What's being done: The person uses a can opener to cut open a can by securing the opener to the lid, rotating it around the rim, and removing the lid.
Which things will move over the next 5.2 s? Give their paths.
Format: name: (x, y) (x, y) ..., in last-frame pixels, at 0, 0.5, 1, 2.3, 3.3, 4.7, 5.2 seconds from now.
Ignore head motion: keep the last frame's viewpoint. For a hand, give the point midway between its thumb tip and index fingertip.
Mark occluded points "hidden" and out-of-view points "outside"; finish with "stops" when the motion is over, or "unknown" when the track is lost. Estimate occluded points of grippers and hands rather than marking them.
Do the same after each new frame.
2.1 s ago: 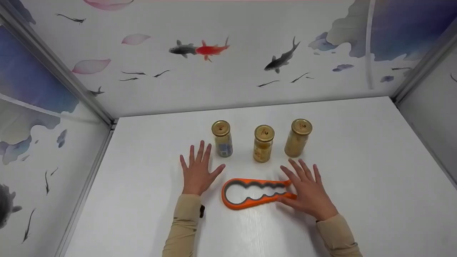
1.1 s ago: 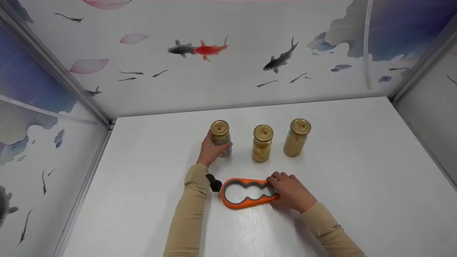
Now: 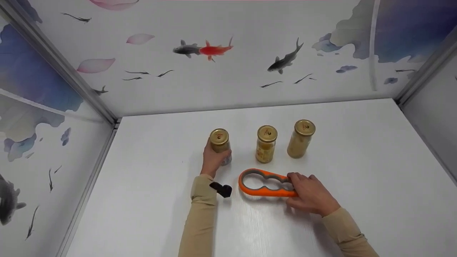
orange and gray jar opener: (271, 184) (271, 178) (270, 166) (242, 159) (243, 160) (254, 181) (255, 186)
glass jar with blue label: (222, 150) (222, 154) (223, 157) (246, 170) (247, 172) hidden hidden
gold metal jar lid: (219, 136) (220, 141) (221, 145) (247, 159) (249, 159) (260, 174) (261, 179)
left hand: (227, 143) (229, 148) (231, 151) (257, 162) (259, 162) unknown
right hand: (291, 189) (293, 183) (290, 172) (263, 161) (275, 156) (271, 160) (271, 160)

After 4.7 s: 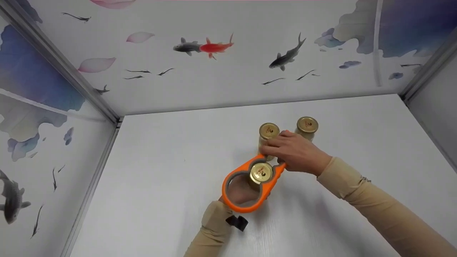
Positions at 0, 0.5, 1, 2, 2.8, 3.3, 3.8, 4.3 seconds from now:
orange and gray jar opener: (256, 179) (257, 184) (272, 171) (299, 185) (300, 190) stops
glass jar with blue label: hidden hidden hidden (234, 165) (226, 155) (224, 148) (221, 144) (221, 144)
gold metal jar lid: (261, 172) (263, 177) (278, 168) (304, 185) (304, 189) stops
right hand: (273, 158) (273, 158) (294, 156) (321, 180) (319, 187) (318, 189) stops

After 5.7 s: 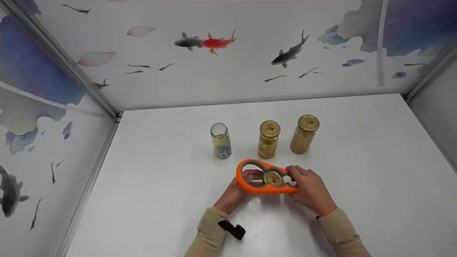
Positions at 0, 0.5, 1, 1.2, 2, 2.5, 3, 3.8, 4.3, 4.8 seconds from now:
orange and gray jar opener: (268, 178) (261, 179) (259, 182) (261, 179) (273, 175) (283, 173) (287, 172) stops
gold metal jar lid: (273, 179) (265, 180) (263, 182) (264, 180) (252, 172) (244, 171) (230, 171) (220, 171) stops
right hand: (289, 181) (283, 178) (281, 179) (282, 178) (295, 177) (305, 177) (309, 177) (310, 178) stops

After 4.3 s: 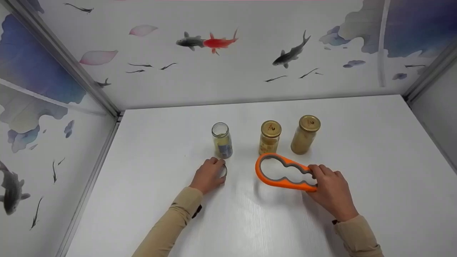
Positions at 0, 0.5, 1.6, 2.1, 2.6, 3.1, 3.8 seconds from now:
orange and gray jar opener: (288, 173) (290, 172) (300, 175) (302, 174) (304, 174) (306, 170) (308, 168)
glass jar with yellow label: (269, 142) (269, 142) (269, 142) (270, 141) (270, 141) (269, 144) (267, 154)
gold metal jar lid: (271, 128) (271, 128) (271, 128) (271, 128) (271, 127) (270, 130) (268, 141)
left hand: (229, 171) (232, 168) (263, 147) (271, 138) (276, 137) (276, 141) (276, 149)
right hand: (310, 179) (313, 179) (324, 183) (325, 182) (327, 183) (330, 181) (332, 179)

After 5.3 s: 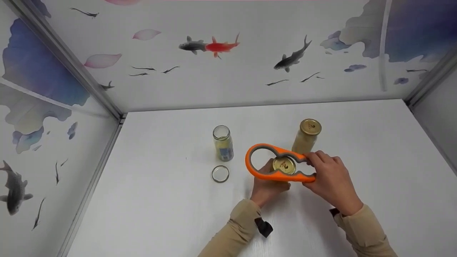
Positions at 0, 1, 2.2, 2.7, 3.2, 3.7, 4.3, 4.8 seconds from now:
orange and gray jar opener: (281, 164) (279, 168) (277, 183) (280, 188) (286, 186) (297, 186) (304, 188) (301, 191)
glass jar with yellow label: (281, 178) (281, 182) hidden hidden (276, 187) (271, 174) (263, 159) (262, 148)
gold metal jar lid: (284, 166) (283, 168) (282, 178) (286, 183) (292, 182) (302, 184) (308, 188) (304, 191)
right hand: (307, 169) (303, 175) (299, 172) (298, 174) (304, 174) (315, 182) (323, 189) (321, 193)

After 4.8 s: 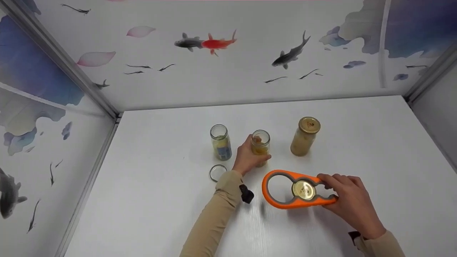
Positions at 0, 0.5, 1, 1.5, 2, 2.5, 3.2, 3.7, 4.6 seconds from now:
orange and gray jar opener: (300, 190) (298, 189) (298, 190) (297, 188) (292, 188) (287, 186) (285, 186) (283, 186) (289, 184)
gold metal jar lid: (303, 190) (302, 189) (302, 191) (300, 189) (296, 189) (290, 187) (289, 187) (286, 186) (276, 183)
left hand: (269, 148) (266, 142) (262, 139) (258, 147) (255, 160) (275, 174) (289, 177) (290, 177) (285, 176)
right hand: (320, 192) (319, 192) (319, 193) (317, 192) (312, 191) (306, 189) (302, 188) (302, 187) (309, 188)

